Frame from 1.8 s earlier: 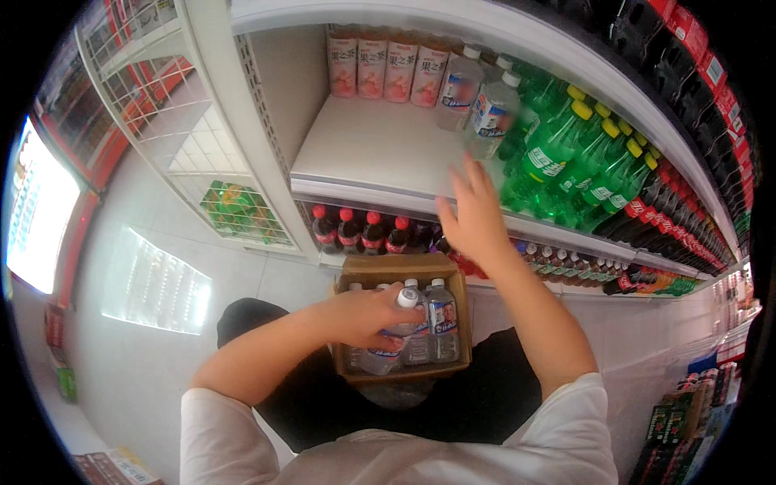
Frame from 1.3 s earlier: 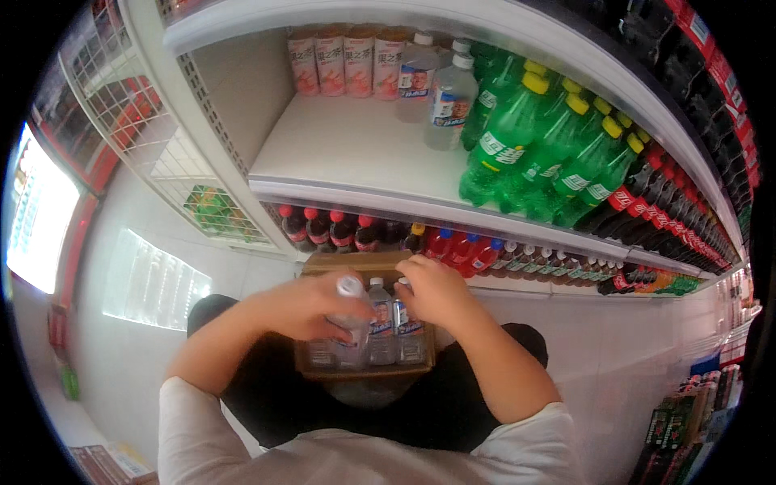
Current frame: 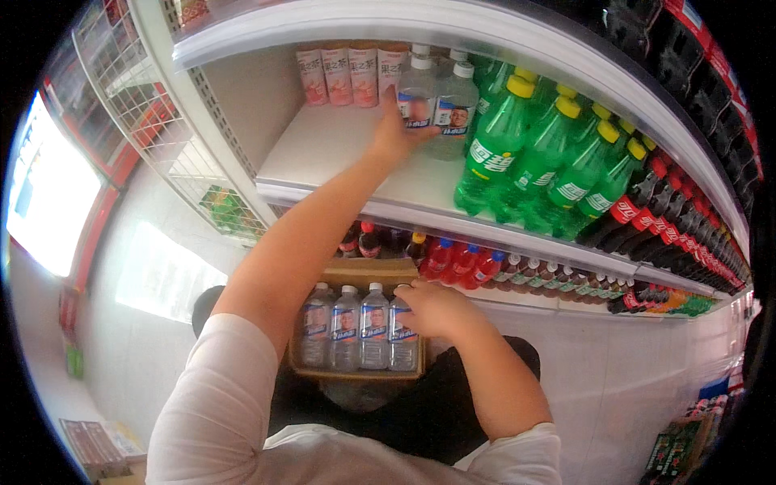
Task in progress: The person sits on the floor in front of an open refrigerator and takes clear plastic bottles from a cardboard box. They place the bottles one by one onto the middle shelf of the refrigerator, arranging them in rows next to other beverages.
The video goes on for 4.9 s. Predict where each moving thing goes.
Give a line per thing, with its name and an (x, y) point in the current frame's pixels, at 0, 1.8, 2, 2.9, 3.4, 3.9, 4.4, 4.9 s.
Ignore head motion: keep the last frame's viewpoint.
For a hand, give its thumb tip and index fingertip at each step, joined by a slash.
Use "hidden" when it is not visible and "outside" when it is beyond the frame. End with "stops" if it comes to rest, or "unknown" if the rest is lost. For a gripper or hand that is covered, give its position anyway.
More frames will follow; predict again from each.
clear bottle with blue label: (316, 327) (316, 327) (308, 337) (311, 339) (313, 338) (290, 321) (281, 337) (292, 343)
clear bottle with blue label: (346, 329) (346, 329) (339, 340) (342, 341) (346, 341) (329, 332) (324, 352) (331, 361)
clear bottle with blue label: (373, 327) (373, 327) (370, 338) (377, 339) (381, 340) (364, 335) (368, 362) (367, 362)
clear bottle with blue label: (404, 333) (404, 333) (398, 346) (405, 342) (409, 341) (402, 329) (400, 359) (400, 362)
left hand: (439, 133)/(392, 83) (361, 329)/(367, 295) (365, 322)/(362, 290) (371, 320)/(368, 305) (370, 325)/(370, 306) (342, 369)/(355, 326) (319, 393)/(340, 360) (298, 352)/(297, 338)
right hand: (401, 320)/(402, 294) (381, 314)/(382, 290) (373, 309)/(380, 290) (372, 306)/(380, 302) (372, 307)/(382, 300) (374, 368)/(371, 324) (370, 406)/(366, 369) (363, 320)/(361, 297)

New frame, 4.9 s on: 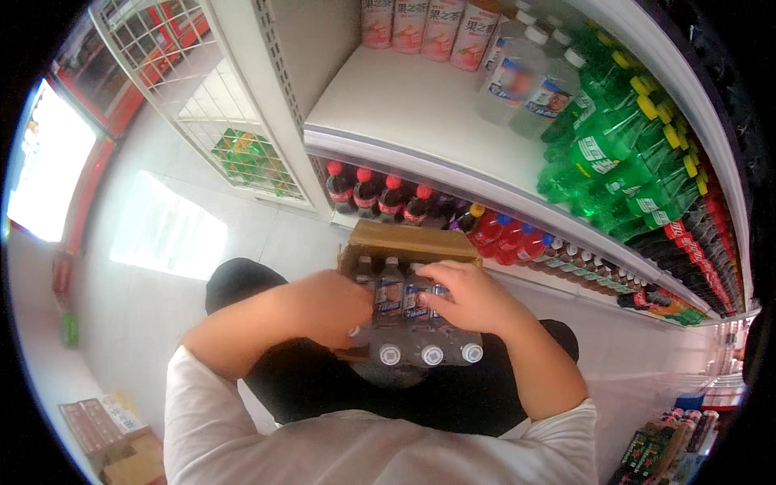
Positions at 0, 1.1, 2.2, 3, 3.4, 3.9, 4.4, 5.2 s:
clear bottle with blue label: (353, 332) (527, 213) (555, 107) (561, 116) stops
clear bottle with blue label: (389, 347) (389, 347) (384, 338) (388, 319) (405, 272) (497, 199) (507, 153) (503, 94)
left hand: (345, 335)/(343, 318) (419, 300)/(445, 268) (381, 375)/(424, 346) (379, 331)/(377, 307) (409, 323)/(395, 308) (402, 296)/(391, 283) (415, 291)/(406, 282) (419, 205)/(428, 176)
right hand: (424, 300)/(421, 274) (561, 204)/(507, 171) (569, 171)/(542, 132) (413, 301)/(411, 292) (422, 251)/(393, 265) (541, 193)/(478, 165) (531, 176)/(498, 140) (513, 201)/(502, 162)

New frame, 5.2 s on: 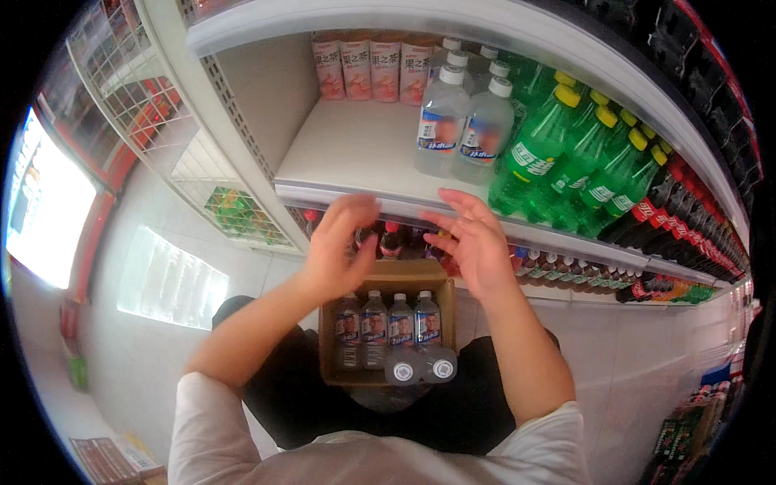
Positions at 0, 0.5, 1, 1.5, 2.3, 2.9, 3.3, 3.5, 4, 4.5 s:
clear bottle with blue label: (441, 124) (448, 118) (460, 123) (455, 125) (458, 123) (460, 124) (456, 123) stops
clear bottle with blue label: (404, 366) (404, 366) (404, 366) (404, 366) (404, 366) (404, 366) (404, 366) (404, 366) (404, 366) (404, 347)
left hand: (377, 237)/(380, 211) (456, 150)/(436, 127) (461, 159)/(430, 140) (400, 237)/(412, 213) (450, 160)/(434, 124) (440, 158)/(431, 127) (437, 157)/(430, 130) (431, 158)/(426, 123) (415, 401)/(428, 364) (414, 365)/(416, 336)
right hand: (462, 221)/(454, 186) (465, 216)/(479, 164) (461, 208)/(476, 162) (476, 192)/(466, 155) (445, 220)/(473, 173) (447, 213)/(474, 172) (444, 218)/(460, 177) (446, 216)/(453, 184) (438, 341)/(442, 330) (421, 327)/(431, 324)

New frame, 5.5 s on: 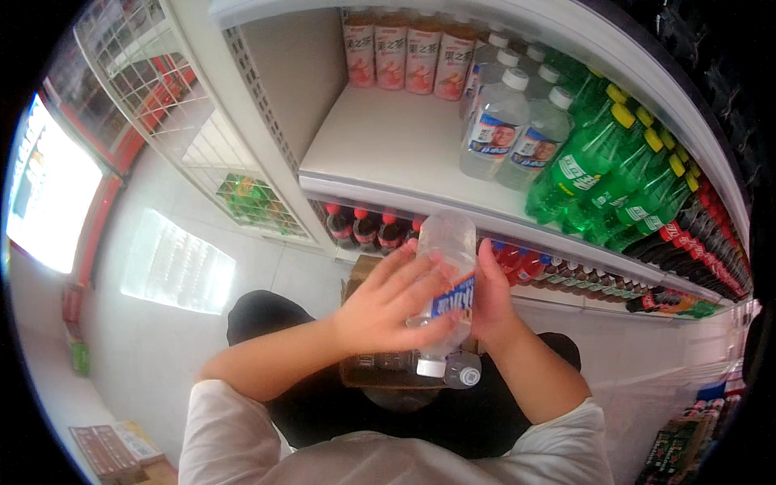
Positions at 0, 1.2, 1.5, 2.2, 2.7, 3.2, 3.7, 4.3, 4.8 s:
clear bottle with blue label: (443, 289) (445, 72) (439, 65) (445, 71) stops
clear bottle with blue label: (462, 370) (462, 370) (462, 370) (462, 370) (448, 370) (426, 334) (437, 274) (331, 194) (377, 96)
left hand: (433, 313)/(448, 310) (442, 88)/(422, 73) (441, 97)/(426, 74) (456, 121)/(417, 77) (411, 307)/(421, 288) (412, 314)/(414, 294) (417, 330)/(419, 271) (362, 190)/(338, 146) (391, 128)/(382, 96)
right hand: (490, 234)/(431, 233) (433, 273)/(412, 272) (415, 283)/(403, 282) (413, 332)/(420, 313) (454, 392)/(440, 372) (422, 329)/(419, 308) (472, 248)/(471, 238) (466, 250)/(459, 250) (445, 275)/(438, 273)

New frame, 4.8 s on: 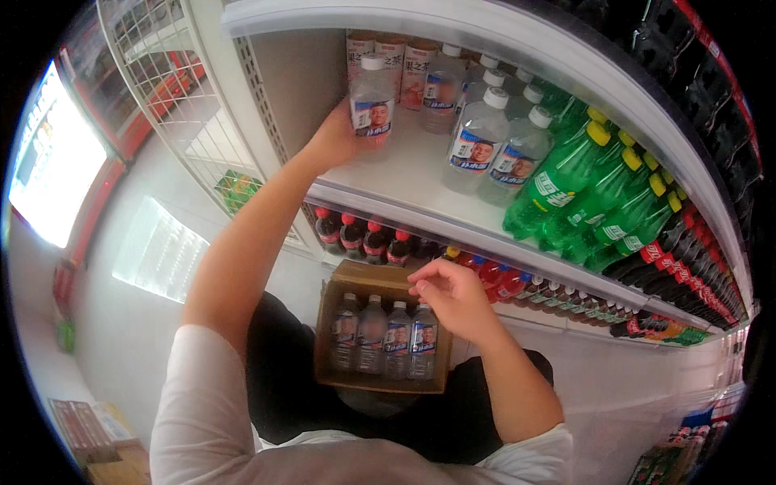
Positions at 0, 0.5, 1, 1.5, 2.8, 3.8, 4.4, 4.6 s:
clear bottle with blue label: (371, 109) (402, 82) (409, 82) stops
clear bottle with blue label: (343, 332) (343, 332) (343, 332) (343, 332) (338, 348) (329, 360) (338, 315) (325, 290)
clear bottle with blue label: (370, 335) (370, 335) (370, 335) (370, 335) (369, 349) (367, 368) stops
clear bottle with blue label: (396, 341) (396, 341) (396, 341) (396, 341) (396, 352) (394, 371) stops
clear bottle with blue label: (422, 343) (422, 343) (422, 343) (422, 343) (419, 358) (423, 373) stops
left hand: (382, 140)/(376, 109) (395, 120)/(382, 96) (401, 213)/(406, 155) (360, 341)/(369, 323) (376, 339)/(385, 313) (337, 371)/(340, 359) (345, 331)/(346, 305) (366, 335)/(358, 314)
right hand: (420, 284)/(414, 281) (398, 315)/(397, 303) (402, 349)/(405, 336) (402, 337)/(399, 315) (404, 346)/(391, 316) (392, 372)/(395, 354) (373, 328)/(371, 329) (392, 285)/(353, 299)

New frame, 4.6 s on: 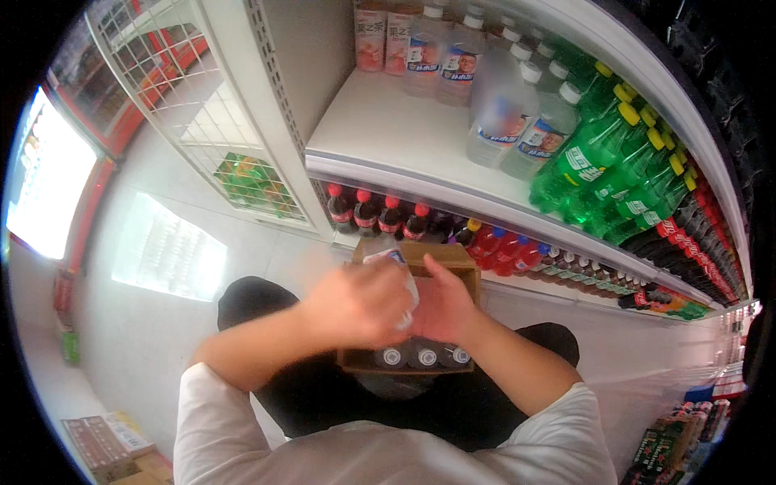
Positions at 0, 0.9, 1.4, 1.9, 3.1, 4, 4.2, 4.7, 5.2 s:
clear bottle with blue label: (390, 276) (434, 211) (384, 60) (390, 51) stops
clear bottle with blue label: (390, 354) (390, 354) (390, 354) (390, 354) (378, 340) (410, 230) (357, 195) (345, 132) (349, 51)
left hand: (402, 318)/(395, 296) (405, 209)/(420, 183) (397, 70)/(380, 41) (394, 90)/(374, 59) (413, 275)/(425, 257) (422, 273)/(409, 207) (388, 199)/(361, 141) (346, 146)/(330, 100) (351, 77)/(337, 64)
right hand: (422, 263)/(381, 281) (471, 230)/(430, 219) (453, 259)/(412, 257) (413, 289)/(401, 283) (377, 362)/(364, 334) (471, 242)/(459, 228) (462, 241)/(452, 237) (437, 262)/(429, 258) (426, 285)/(420, 275)

